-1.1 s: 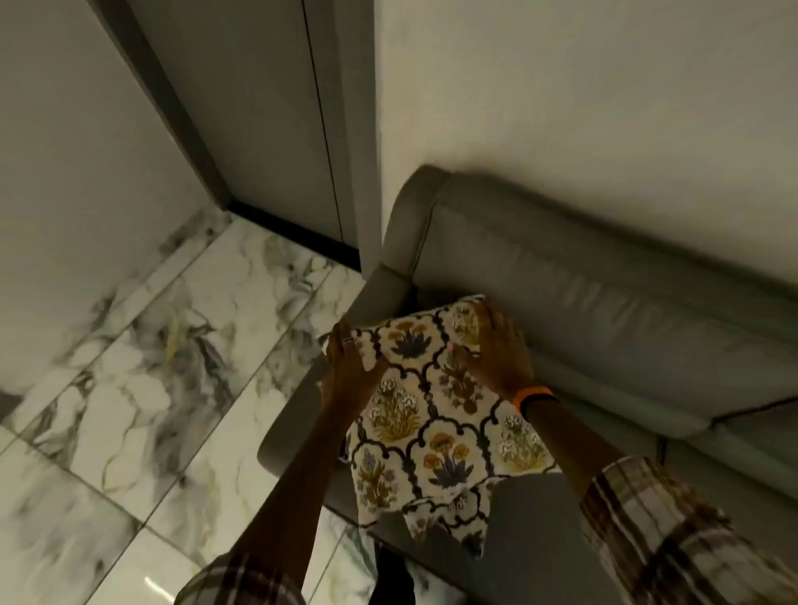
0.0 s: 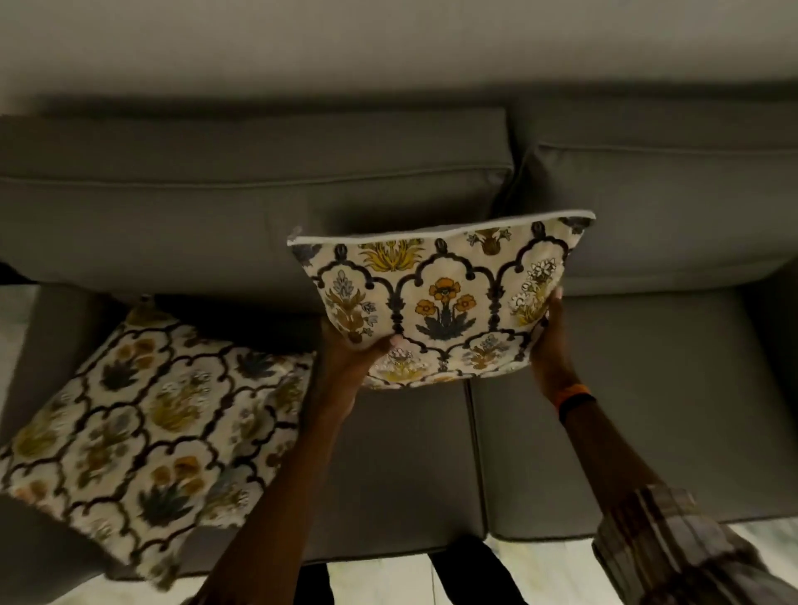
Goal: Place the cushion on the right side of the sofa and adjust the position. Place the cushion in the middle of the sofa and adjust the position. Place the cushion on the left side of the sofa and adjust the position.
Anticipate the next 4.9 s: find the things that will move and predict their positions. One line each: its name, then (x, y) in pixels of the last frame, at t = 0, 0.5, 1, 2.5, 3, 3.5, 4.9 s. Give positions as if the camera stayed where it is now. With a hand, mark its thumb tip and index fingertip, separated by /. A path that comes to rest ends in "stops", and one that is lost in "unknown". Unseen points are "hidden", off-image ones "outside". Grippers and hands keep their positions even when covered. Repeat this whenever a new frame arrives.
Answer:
floral cushion with white zipper edge: (440, 303) (455, 305) (433, 327) stops
floral patterned cushion: (143, 430) (143, 430) (143, 430) (634, 307) (719, 298) (778, 292) hidden
floral patterned cushion: (259, 452) (259, 452) (259, 452) (259, 452) hidden hidden (182, 417)
left hand: (401, 346)/(355, 298) (428, 341)/(399, 319) (271, 385)/(231, 373) (628, 336)/(560, 308) unknown
right hand: (551, 290)/(528, 282) (554, 302)/(542, 287) (315, 388)/(328, 372) (743, 329)/(714, 311) unknown

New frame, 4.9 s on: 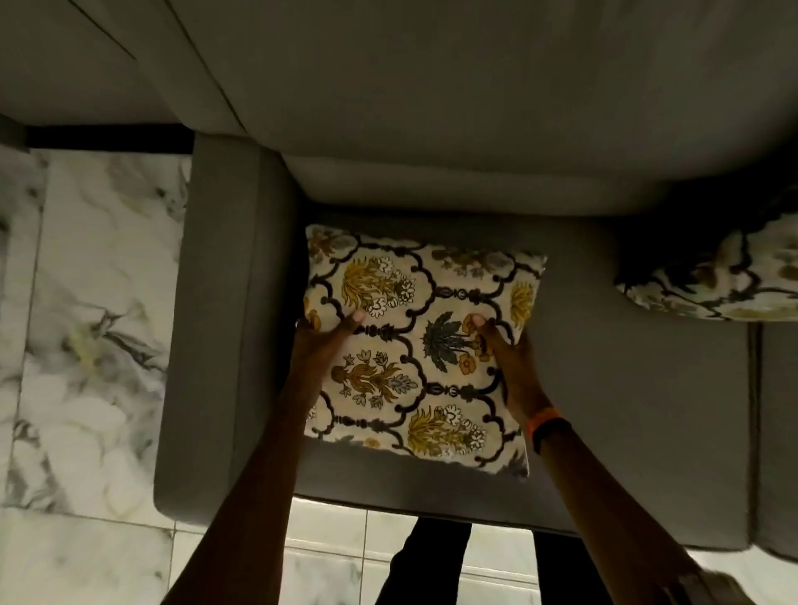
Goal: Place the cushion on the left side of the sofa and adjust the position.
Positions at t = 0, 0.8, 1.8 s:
floral cushion with white zipper edge: (729, 274) (729, 274) outside
floral patterned cushion: (418, 349) (425, 215) (713, 255)
left hand: (365, 312)/(322, 307) (354, 256)/(306, 259) outside/(796, 229)
right hand: (478, 318)/(490, 299) (467, 261)/(503, 226) outside

